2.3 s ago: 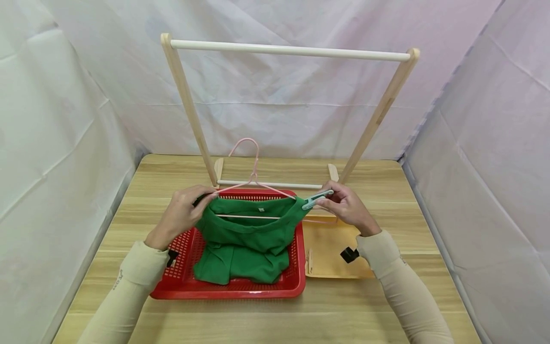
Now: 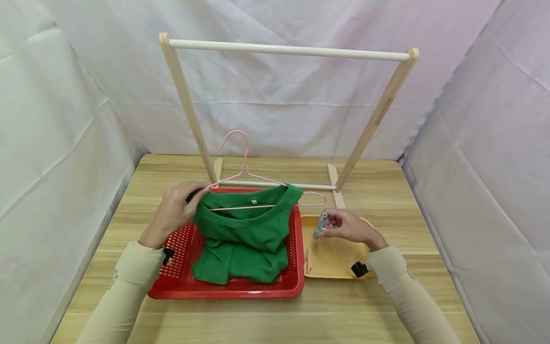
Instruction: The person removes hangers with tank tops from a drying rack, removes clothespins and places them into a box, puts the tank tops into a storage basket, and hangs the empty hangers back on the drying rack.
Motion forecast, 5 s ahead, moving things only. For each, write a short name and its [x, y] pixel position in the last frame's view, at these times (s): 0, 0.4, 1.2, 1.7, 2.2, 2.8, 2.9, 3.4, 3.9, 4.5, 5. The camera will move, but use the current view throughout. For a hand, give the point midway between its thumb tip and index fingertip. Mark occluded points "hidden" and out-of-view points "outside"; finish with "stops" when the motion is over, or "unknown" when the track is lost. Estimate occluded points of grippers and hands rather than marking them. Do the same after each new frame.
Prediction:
pink wire hanger: [245, 186] [245, 186] [246, 186] [247, 187] [247, 187] [247, 188] [247, 188] [247, 189] [250, 193] [254, 195] [257, 197]
light blue clothespin: [321, 226] [322, 231] [325, 245] [325, 244] [313, 248] stops
left hand: [206, 191] [206, 191] [206, 191] [207, 191] [207, 191] [207, 191] [207, 191] [208, 192] [210, 194] [213, 195] [217, 197]
right hand: [323, 233] [323, 239] [326, 247] [324, 247] [324, 244] [323, 238] [322, 237] [315, 226] [304, 205] [276, 191] [260, 191]

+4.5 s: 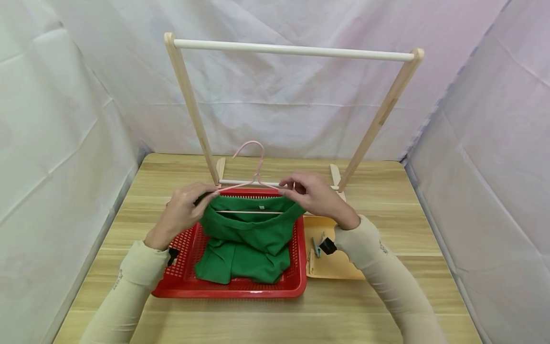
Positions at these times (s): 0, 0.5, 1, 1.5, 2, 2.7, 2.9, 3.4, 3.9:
pink wire hanger: [258, 195] [260, 198] [262, 200] [264, 201] [270, 202] [278, 199] [281, 197] [285, 195] [289, 194]
left hand: [216, 195] [220, 198] [221, 200] [218, 203] [217, 204] [210, 204] [205, 202] [198, 197] [192, 197]
right hand: [280, 192] [264, 191] [260, 190] [262, 191] [267, 191] [277, 189] [280, 187] [285, 185] [289, 184]

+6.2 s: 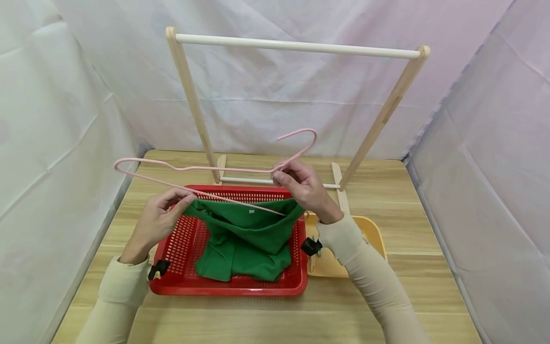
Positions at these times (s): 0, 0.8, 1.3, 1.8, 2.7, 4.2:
pink wire hanger: [266, 188] [268, 183] [278, 173] [297, 168] [311, 160] [317, 139]
left hand: [192, 200] [197, 208] [202, 212] [201, 213] [200, 218] [197, 223]
right hand: [274, 175] [280, 167] [298, 157] [314, 155] [322, 145] [322, 117]

